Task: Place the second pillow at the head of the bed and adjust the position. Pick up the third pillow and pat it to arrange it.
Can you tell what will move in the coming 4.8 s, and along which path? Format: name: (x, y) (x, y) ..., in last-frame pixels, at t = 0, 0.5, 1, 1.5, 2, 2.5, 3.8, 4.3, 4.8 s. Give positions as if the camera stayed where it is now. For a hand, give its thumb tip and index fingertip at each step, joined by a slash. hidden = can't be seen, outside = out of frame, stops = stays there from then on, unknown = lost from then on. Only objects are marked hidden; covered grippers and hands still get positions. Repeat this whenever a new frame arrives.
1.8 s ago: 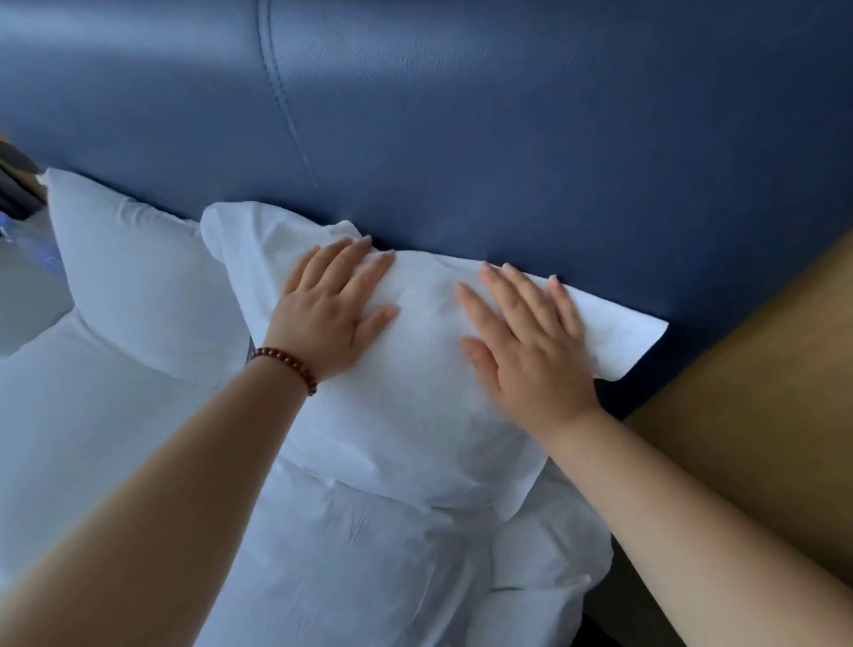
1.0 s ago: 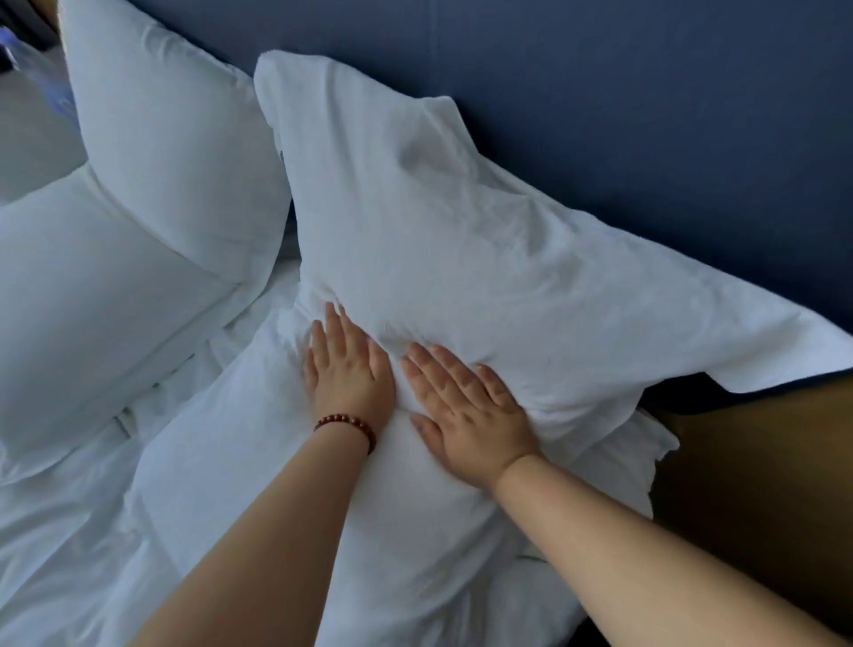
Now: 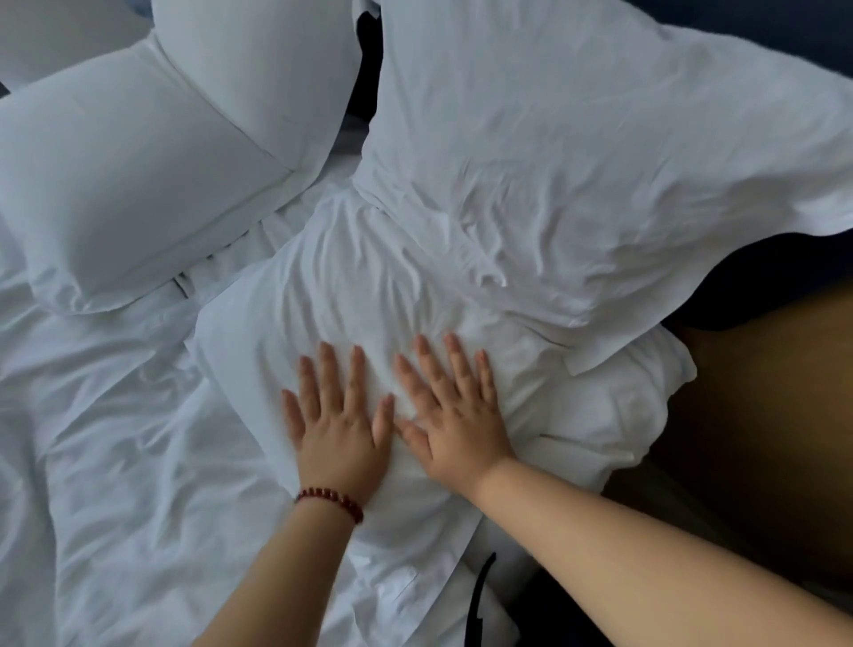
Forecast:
left hand: (380, 393)/(349, 344) (440, 562)/(402, 487) outside/(558, 622) outside outside outside unknown
right hand: (401, 413)/(404, 356) (467, 587)/(452, 540) outside/(675, 629) outside outside outside unknown

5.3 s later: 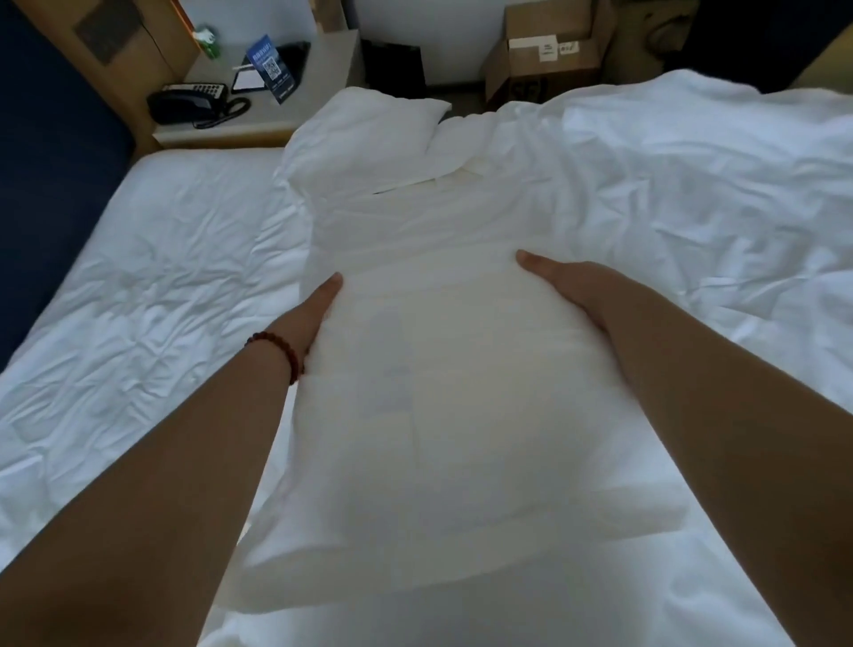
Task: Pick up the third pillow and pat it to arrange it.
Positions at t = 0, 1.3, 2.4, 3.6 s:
white pillow: (453, 367) (112, 548) (131, 490) outside
left hand: (346, 270)/(354, 300) outside outside outside
right hand: (514, 254)/(537, 287) (53, 456)/(147, 403) (114, 428)/(193, 416) outside

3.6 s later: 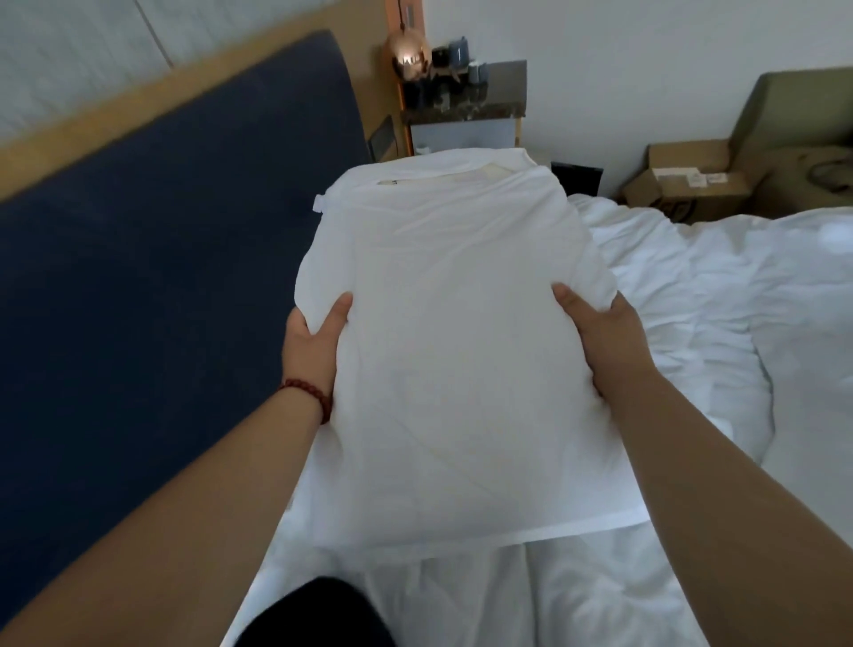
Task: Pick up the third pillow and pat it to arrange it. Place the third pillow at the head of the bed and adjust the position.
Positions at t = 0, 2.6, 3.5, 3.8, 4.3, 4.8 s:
white pillow: (460, 354) (435, 229) (433, 226) (445, 133) (444, 112) (436, 221)
left hand: (346, 293)/(327, 294) (442, 240)/(420, 177) (442, 217)/(420, 204) (454, 105)/(418, 98) outside (441, 106)/(402, 84)
right hand: (554, 280)/(569, 277) (509, 152)/(518, 142) (480, 155)/(534, 117) (508, 41)/(546, 35) outside (455, 112)/(478, 63)

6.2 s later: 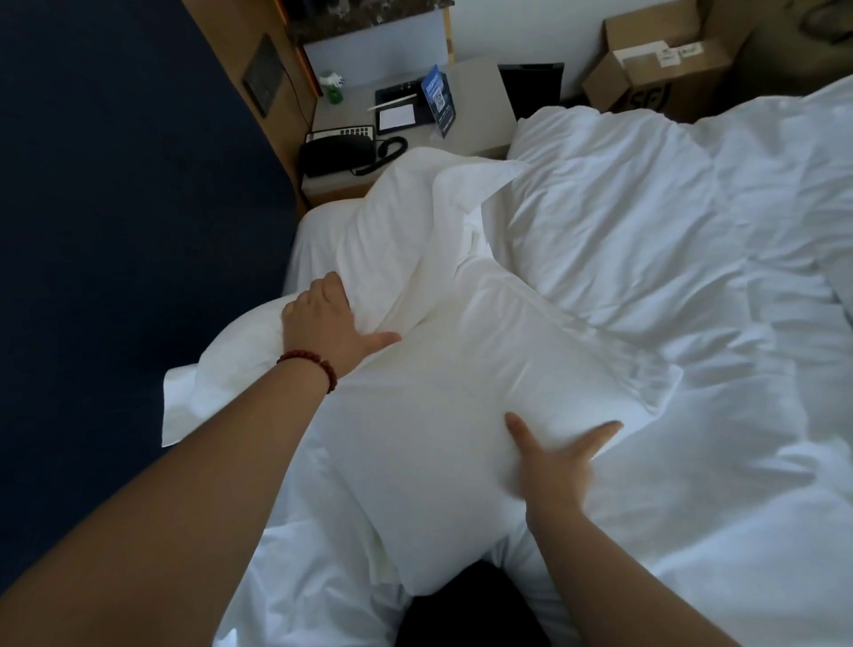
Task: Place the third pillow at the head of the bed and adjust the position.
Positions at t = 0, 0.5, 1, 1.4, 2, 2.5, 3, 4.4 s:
white pillow: (446, 367) (384, 303) (359, 263) (353, 261) (350, 255) (346, 260) (356, 275) (349, 262)
left hand: (399, 334)/(330, 282) (309, 236)/(273, 233) (290, 201)/(227, 193) (313, 229)/(279, 179) (378, 292)/(360, 263) (350, 345)/(356, 368) (353, 400)/(365, 399) (388, 242)/(385, 223)
right hand: (508, 413)/(618, 420) (464, 247)/(538, 196) (423, 216)/(480, 182) (454, 235)/(505, 237) (489, 252)/(532, 267) (523, 356)/(531, 361) (539, 384)/(561, 376) (409, 234)/(422, 204)

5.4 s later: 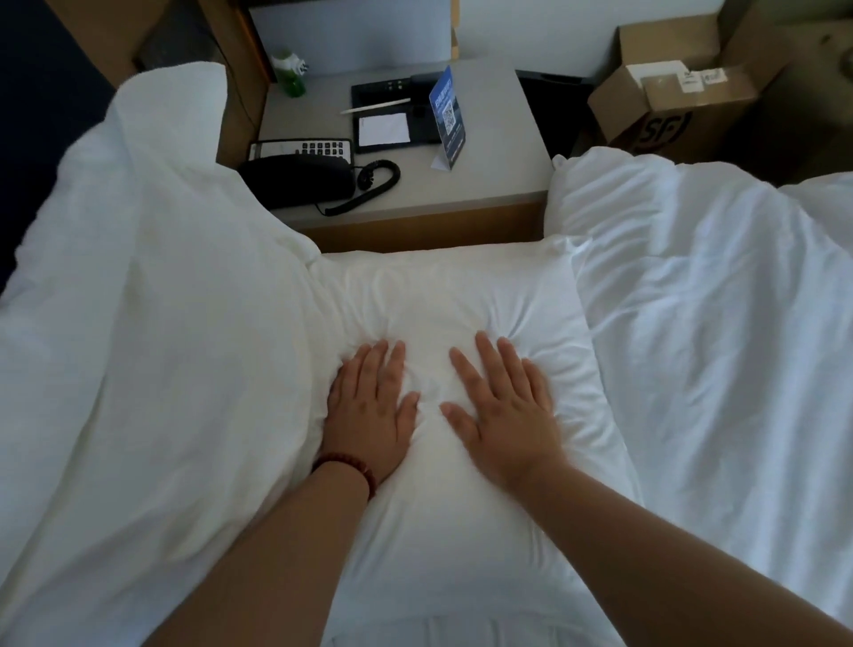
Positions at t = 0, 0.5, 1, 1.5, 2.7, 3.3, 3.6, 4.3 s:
white pillow: (346, 414) (348, 383) (354, 385) (361, 386) (375, 383) (370, 398) stops
left hand: (409, 395)/(394, 349) (398, 319)/(370, 289) (402, 335)/(378, 308) (407, 330)/(378, 309) (490, 311)/(460, 288) (551, 320)/(505, 274) (530, 326)/(490, 279) (536, 328)/(494, 282)
right hand: (449, 402)/(458, 347) (397, 240)/(394, 228) (404, 235)/(415, 238) (473, 256)/(494, 269) (555, 214)/(577, 251) (581, 262)/(587, 284) (588, 238)/(589, 275) (634, 318)/(623, 350)

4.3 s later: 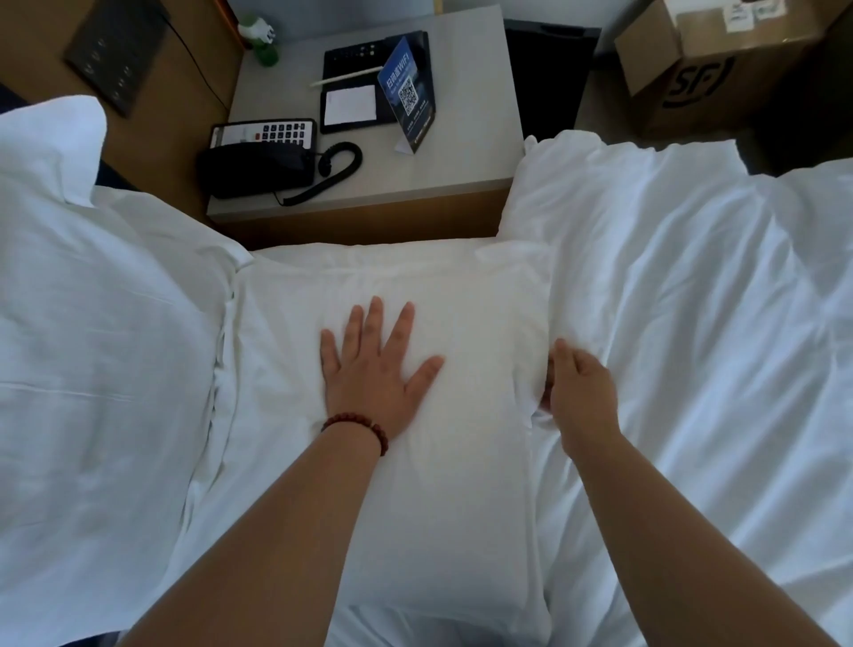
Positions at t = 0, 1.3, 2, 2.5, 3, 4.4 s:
white pillow: (267, 414) (253, 433) (197, 452) (108, 497) (54, 558) (101, 529)
left hand: (434, 353)/(405, 300) (430, 499)/(408, 432) (80, 613)/(35, 545) outside outside outside
right hand: (552, 340)/(540, 371) (585, 531)/(572, 556) (218, 558)/(232, 530) outside outside outside

